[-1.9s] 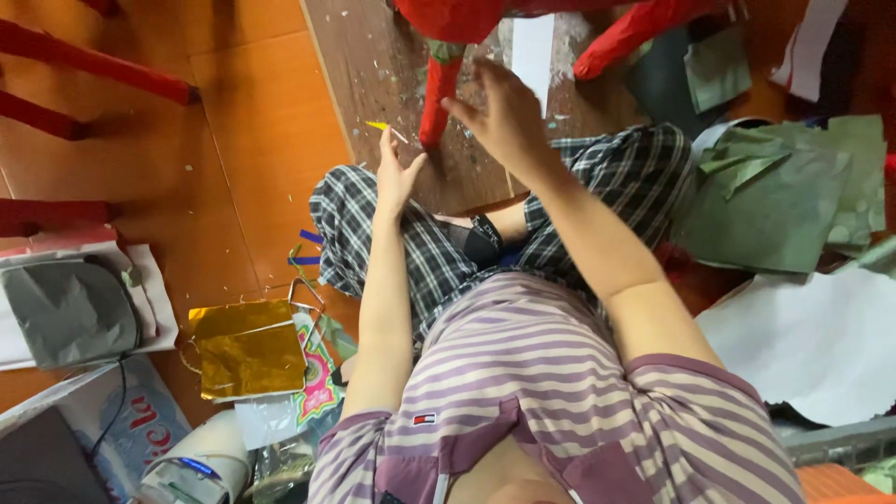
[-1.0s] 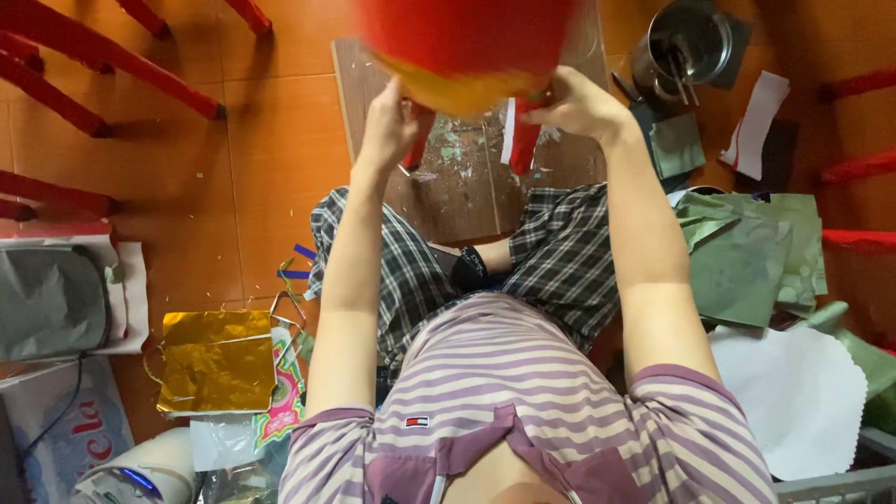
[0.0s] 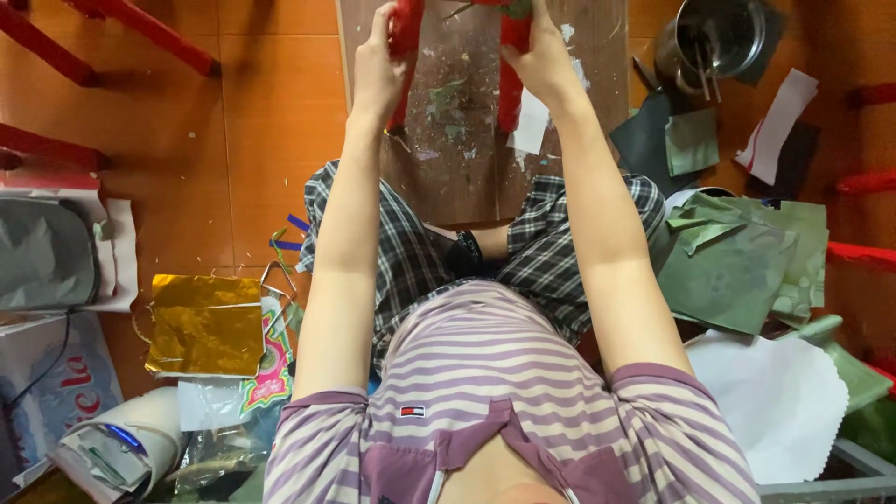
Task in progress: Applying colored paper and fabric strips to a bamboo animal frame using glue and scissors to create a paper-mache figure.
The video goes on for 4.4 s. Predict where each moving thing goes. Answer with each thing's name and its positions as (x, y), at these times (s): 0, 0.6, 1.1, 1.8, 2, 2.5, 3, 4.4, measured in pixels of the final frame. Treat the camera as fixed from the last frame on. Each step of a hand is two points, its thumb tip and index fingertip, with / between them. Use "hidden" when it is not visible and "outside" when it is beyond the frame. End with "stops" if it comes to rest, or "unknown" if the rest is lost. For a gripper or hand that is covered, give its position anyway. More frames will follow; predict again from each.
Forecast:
red paper horse with gold foil: (459, 11) (456, 14) outside outside outside outside (457, 31) outside
left hand: (399, 49)/(396, 2) (413, 47)/outside (421, 1)/outside (416, 21)/outside (412, 27)/outside (418, 34)/outside (398, 111)/(364, 60) (426, 146)/(420, 138)
right hand: (505, 41)/outside (521, 19)/outside outside outside (522, 3)/outside (492, 44)/(495, 5) (504, 121)/(518, 67) (482, 8)/outside

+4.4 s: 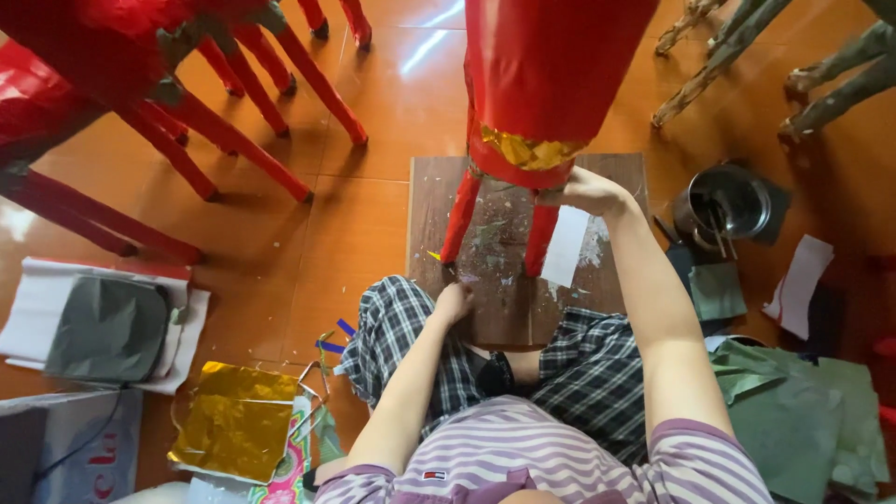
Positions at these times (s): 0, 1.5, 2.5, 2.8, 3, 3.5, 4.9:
red paper horse with gold foil: (532, 112) (325, 20) (361, 63) (361, 63) (361, 63) (361, 63) hidden
left hand: (474, 294)/(468, 288) (452, 294)/(446, 298) (457, 294)/(450, 294) (461, 310)/(460, 299) (468, 321)/(465, 311) (468, 319)/(468, 316) outside
right hand: (536, 202)/(528, 190) (317, 19)/outside (471, 326)/(466, 301) (474, 318)/(469, 292) (473, 323)/(475, 292) (490, 315)/(492, 314) outside

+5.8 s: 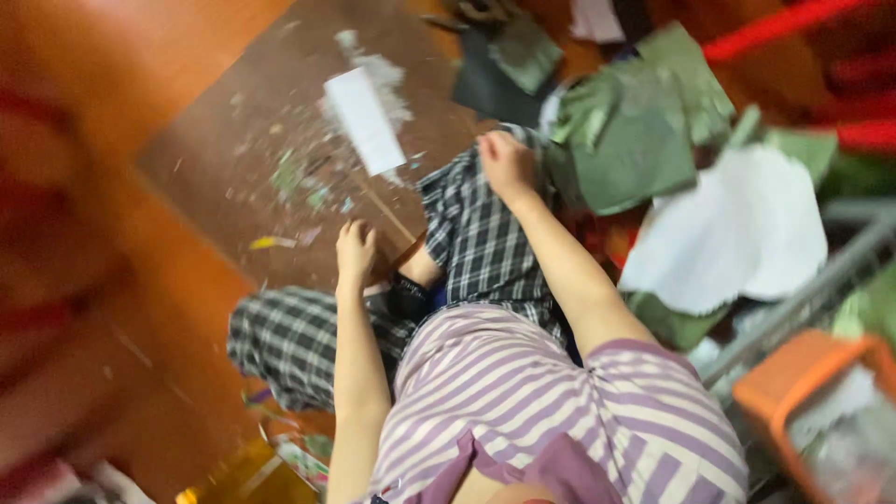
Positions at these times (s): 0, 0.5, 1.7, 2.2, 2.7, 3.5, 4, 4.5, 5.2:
bamboo horse frame with green paper: outside outside outside outside outside outside outside outside (390, 9)
left hand: (376, 229)/(369, 222) (394, 227)/(384, 204) (397, 174)/(375, 149) (410, 183)/(393, 155) (404, 191)/(386, 167) (390, 178)/(370, 153) (395, 180)/(375, 156) (386, 175)/(367, 149) (368, 189)/(357, 179)
right hand: (485, 135)/(490, 140) (516, 123)/(518, 131) outside unknown

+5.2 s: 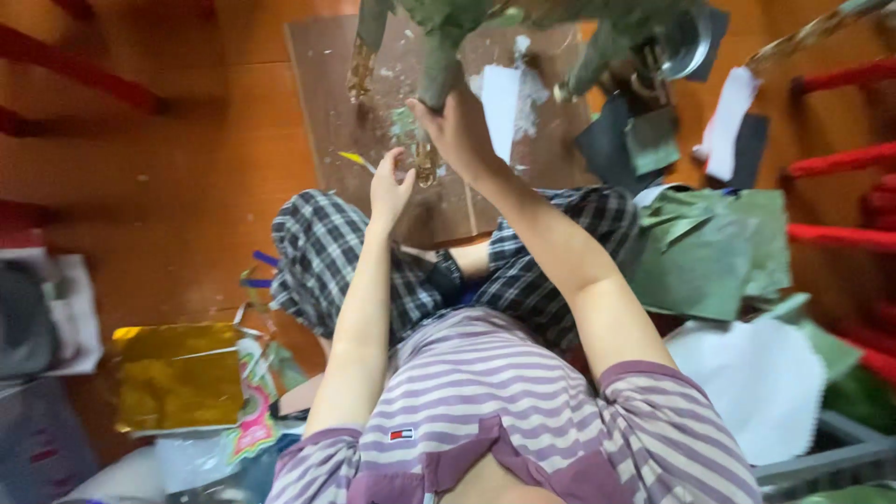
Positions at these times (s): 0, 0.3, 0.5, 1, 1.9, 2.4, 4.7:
bamboo horse frame with green paper: (525, 21) (542, 67) (540, 65) (528, 43) (535, 50) (537, 45) (545, 39)
left hand: (414, 168)/(409, 156) (408, 179)/(381, 146) (389, 169)/(379, 152) (377, 177)/(363, 153) (365, 181)/(352, 150) (373, 171)/(368, 145) (384, 39)/(367, 20)
right hand: (411, 101)/(427, 91) (387, 127)/(409, 95) (438, 181)/(443, 149) (533, 152)/(577, 128) (528, 147)/(547, 129) (534, 139)/(557, 122) (541, 127)/(538, 132)

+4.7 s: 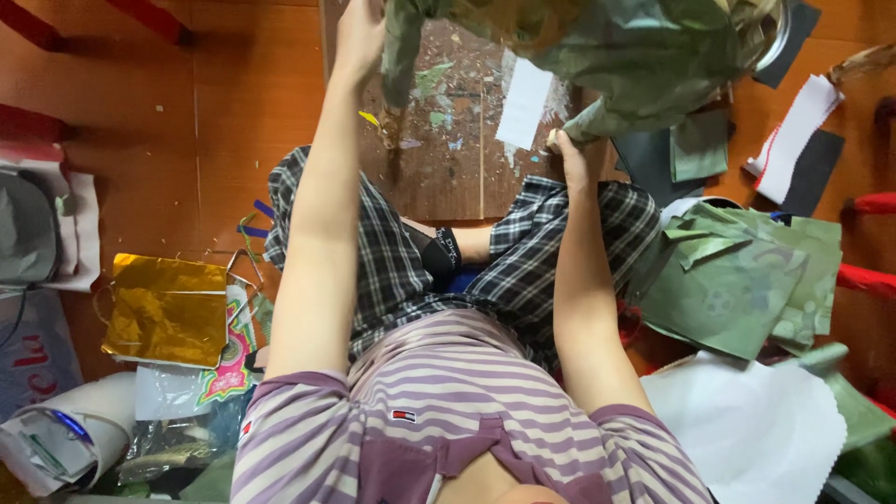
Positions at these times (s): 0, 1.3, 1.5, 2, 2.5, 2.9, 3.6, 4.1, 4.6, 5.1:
bamboo horse frame with green paper: (574, 35) (500, 31) (484, 42) (483, 41) (521, 13) (545, 35) (562, 39) outside outside (494, 71)
left hand: (396, 20)/outside (398, 147)/(389, 126) (397, 150)/(389, 141) (394, 150)/(388, 148) (393, 147)/(381, 121) (411, 153)/(388, 117) (397, 152)/(387, 130) (394, 143)/(382, 121) (360, 132)/(352, 111) (343, 138)/(332, 102)
right hand: (562, 129)/(559, 133) (654, 2)/outside outside outside (619, 55)/(640, 30) (628, 136)/(628, 128) (596, 156)/(608, 139) (559, 144)/(579, 120) (538, 139)/(563, 118) (457, 134)/(463, 125)

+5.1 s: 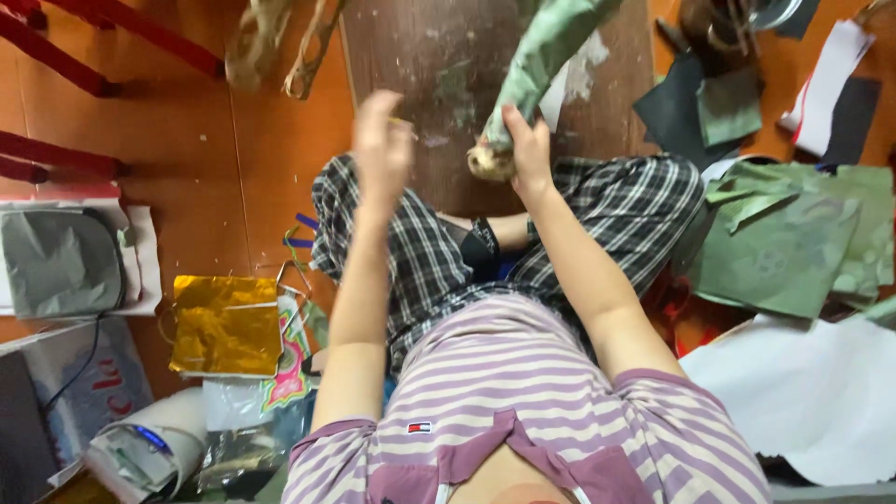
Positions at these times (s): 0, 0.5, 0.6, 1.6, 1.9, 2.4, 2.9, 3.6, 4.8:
bamboo horse frame with green paper: (539, 42) (502, 4) (496, 9) (498, 45) (502, 45) (502, 43) (496, 48) (504, 44) outside
left hand: (396, 128)/(385, 93) (487, 174)/(475, 155) (487, 185)/(469, 182) (500, 243)/(484, 210) (502, 233)/(496, 221) (488, 228)/(499, 236) (490, 249)/(503, 238) (387, 115)/(372, 90) (423, 109)/(422, 94)
right hand: (507, 110)/(508, 102) (530, 118)/(509, 125) (541, 109)/(529, 110) (566, 116)/(528, 113) (575, 113)/(531, 109) (580, 110)/(532, 111) (569, 111)/(532, 110) (578, 172)/(586, 159) (593, 97)/(618, 70)

